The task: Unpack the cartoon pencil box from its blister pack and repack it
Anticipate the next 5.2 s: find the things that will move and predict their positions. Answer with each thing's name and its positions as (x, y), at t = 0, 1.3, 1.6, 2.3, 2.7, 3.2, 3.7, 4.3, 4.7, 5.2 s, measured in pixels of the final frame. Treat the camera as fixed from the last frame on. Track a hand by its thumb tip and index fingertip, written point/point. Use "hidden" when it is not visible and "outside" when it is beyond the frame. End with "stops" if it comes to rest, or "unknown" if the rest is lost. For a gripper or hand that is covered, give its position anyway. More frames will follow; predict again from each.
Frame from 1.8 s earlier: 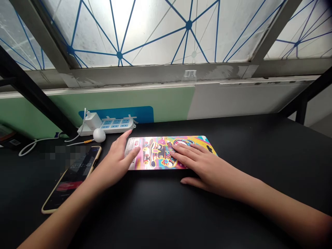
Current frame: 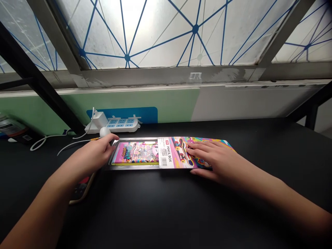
colorful cartoon backing card: (196, 153) (213, 150) (220, 149) (221, 146) (213, 157) (177, 191) (172, 183) (171, 181) stops
clear plastic blister tray: (148, 154) (148, 153) (150, 154) (145, 152) (144, 147) (154, 150) (158, 147) stops
green cartoon pencil box: (143, 153) (146, 152) (148, 152) (144, 150) (142, 147) (154, 145) (157, 145) stops
left hand: (116, 145)/(117, 140) (150, 157)/(151, 145) (149, 155)/(150, 146) (144, 154)/(144, 144) (144, 151)/(147, 141) (158, 150)/(157, 143) (161, 159)/(160, 140) (154, 145)/(155, 138) (155, 149)/(156, 140) (155, 148)/(155, 136)
right hand: (193, 168)/(185, 153) (208, 163)/(195, 160) (215, 161)/(199, 157) (204, 155)/(183, 150) (201, 178)/(178, 166) (140, 238)/(135, 209) (142, 212)/(131, 197) (146, 214)/(136, 207) (170, 143)/(170, 143) (173, 150)/(173, 138)

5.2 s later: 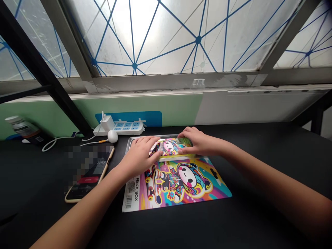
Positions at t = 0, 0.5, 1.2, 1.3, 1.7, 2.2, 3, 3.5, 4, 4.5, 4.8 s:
green cartoon pencil box: (163, 148) (163, 148) (174, 194) (174, 194) (182, 194) (186, 196) (175, 188) (178, 189) (175, 190) (173, 191) (170, 195)
left hand: (161, 151)/(161, 140) (151, 149)/(148, 133) (146, 205)/(155, 196) (146, 210)/(150, 188) (144, 210)/(143, 176) (142, 210)/(131, 167) (139, 194)/(141, 182) (140, 191)/(140, 175) (144, 208)/(131, 166) (141, 203)/(139, 171) (125, 194)/(134, 172)
right hand: (178, 153)/(178, 141) (181, 155)/(183, 139) (219, 204)/(208, 202) (218, 203)/(209, 202) (218, 207)/(211, 180) (219, 161)/(216, 156) (215, 183)/(213, 164) (212, 179)/(205, 170) (171, 180)/(172, 176) (170, 171)/(170, 172) (204, 219)/(193, 222)

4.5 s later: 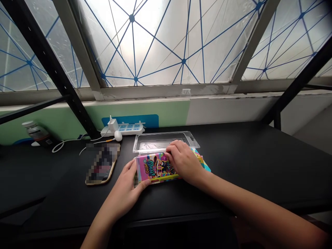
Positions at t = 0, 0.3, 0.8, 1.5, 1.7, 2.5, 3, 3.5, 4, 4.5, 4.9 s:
colorful cartoon backing card: (174, 165) (174, 165) (174, 165) (174, 165) (174, 165) (174, 165) (169, 161) (173, 165) (176, 172) (201, 147) (205, 153)
clear plastic blister tray: (165, 142) (165, 142) (165, 142) (165, 142) (165, 142) (165, 142) (166, 140) (160, 139) (159, 138) (157, 144) (159, 148)
green cartoon pencil box: (169, 167) (166, 168) (171, 170) (169, 167) (172, 156) (164, 140) (163, 141) (157, 139) (156, 139) (155, 145) (156, 149)
left hand: (147, 176)/(144, 158) (136, 169)/(139, 160) (144, 176)/(138, 159) (148, 180)/(137, 154) (150, 167)/(142, 145) (153, 144)/(145, 133) (162, 152)/(162, 140) (158, 147)/(156, 138) (157, 146)/(156, 138) (157, 146)/(157, 141) (161, 149)/(161, 148)
right hand: (166, 153)/(166, 155) (186, 173)/(181, 176) (207, 194)/(195, 154) (202, 178)/(197, 158) (205, 163)/(202, 148) (187, 144)/(183, 138) (182, 165)/(177, 158) (177, 169)/(176, 158) (178, 157)/(183, 155) (197, 134)/(202, 141) (187, 145)/(188, 144)

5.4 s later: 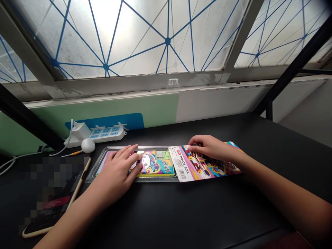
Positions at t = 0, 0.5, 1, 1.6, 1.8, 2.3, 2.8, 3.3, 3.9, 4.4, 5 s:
colorful cartoon backing card: (209, 161) (215, 162) (218, 162) (213, 167) (207, 164) (201, 162) (194, 163) (167, 165) (165, 165) (164, 164) (166, 160)
clear plastic blister tray: (137, 164) (137, 165) (138, 165) (142, 168) (144, 168) (138, 170) (138, 173) (111, 180) hidden hidden (148, 155)
green cartoon pencil box: (136, 163) (136, 164) (137, 163) (141, 167) (144, 167) (140, 166) (141, 169) hidden hidden hidden (147, 155)
left hand: (141, 163)/(141, 161) (141, 164)/(146, 154) (142, 164)/(147, 154) (154, 171)/(153, 156) (158, 170)/(156, 157) (106, 137)/(120, 138) (95, 143)/(113, 138) (121, 157)/(113, 140) (123, 153)/(115, 140) (115, 145)/(119, 143) (92, 149)/(110, 169)
right hand: (187, 148)/(190, 150) (182, 154)/(183, 149) (184, 153)/(185, 148) (180, 155)/(180, 152) (174, 154)/(174, 150) (167, 154)/(170, 151) (161, 156)/(163, 145) (135, 164)/(134, 141) (164, 157)/(164, 146) (164, 157)/(164, 145) (169, 158)/(172, 157)

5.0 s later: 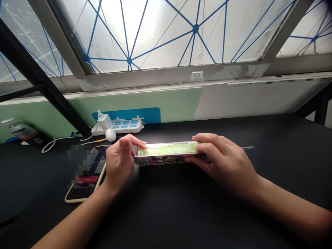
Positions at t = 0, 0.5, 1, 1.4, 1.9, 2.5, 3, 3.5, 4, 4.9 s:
colorful cartoon backing card: (187, 156) (182, 170) (179, 167) (175, 168) (171, 155) (174, 152) (175, 150) (173, 157) stops
clear plastic blister tray: (179, 149) (178, 163) (177, 161) (173, 161) (171, 157) (173, 156) (174, 160) hidden hidden hidden
green cartoon pencil box: (171, 149) (174, 162) (174, 160) (172, 160) (171, 157) (173, 156) (173, 160) hidden hidden hidden
left hand: (124, 137)/(136, 158) (164, 164)/(164, 157) (164, 177)/(167, 153) (161, 176)/(170, 155) (157, 169)/(173, 150) (163, 163)/(159, 133) (162, 164)/(156, 156) (168, 181)/(165, 151) (163, 180)/(162, 145) (158, 178)/(160, 144)
right hand: (193, 155)/(197, 155) (183, 176)/(182, 179) (181, 182)/(180, 176) (184, 178)/(176, 148) (185, 158)/(185, 141) (191, 155)/(188, 137) (191, 160)/(185, 153) (185, 166)/(177, 158) (177, 190)/(168, 161) (153, 204)/(140, 162)

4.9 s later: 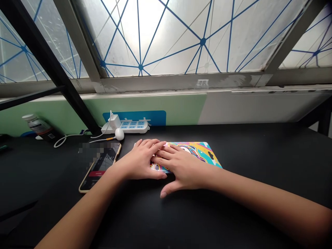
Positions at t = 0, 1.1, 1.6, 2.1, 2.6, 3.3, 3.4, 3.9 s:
colorful cartoon backing card: (179, 156) (206, 154) (208, 153) (210, 154) (216, 155) (227, 155) (228, 154) (240, 148)
clear plastic blister tray: hidden (159, 157) (156, 157) (159, 156) (164, 157) (164, 151) (164, 150) (163, 146)
green cartoon pencil box: hidden (158, 159) (158, 157) (160, 158) (164, 157) (162, 150) (163, 149) (161, 145)
left hand: (164, 175)/(166, 144) (168, 176)/(167, 145) (174, 181)/(171, 147) (173, 178)/(172, 146) (173, 176)/(170, 148) (162, 154)/(161, 144) (161, 152)/(159, 142) (161, 148)/(160, 139)
right hand: (160, 197)/(148, 160) (188, 185)/(180, 154) (185, 181)/(178, 153) (192, 179)/(180, 152) (188, 175)/(182, 150) (203, 163)/(186, 148) (206, 159)/(188, 147) (218, 155)/(192, 146)

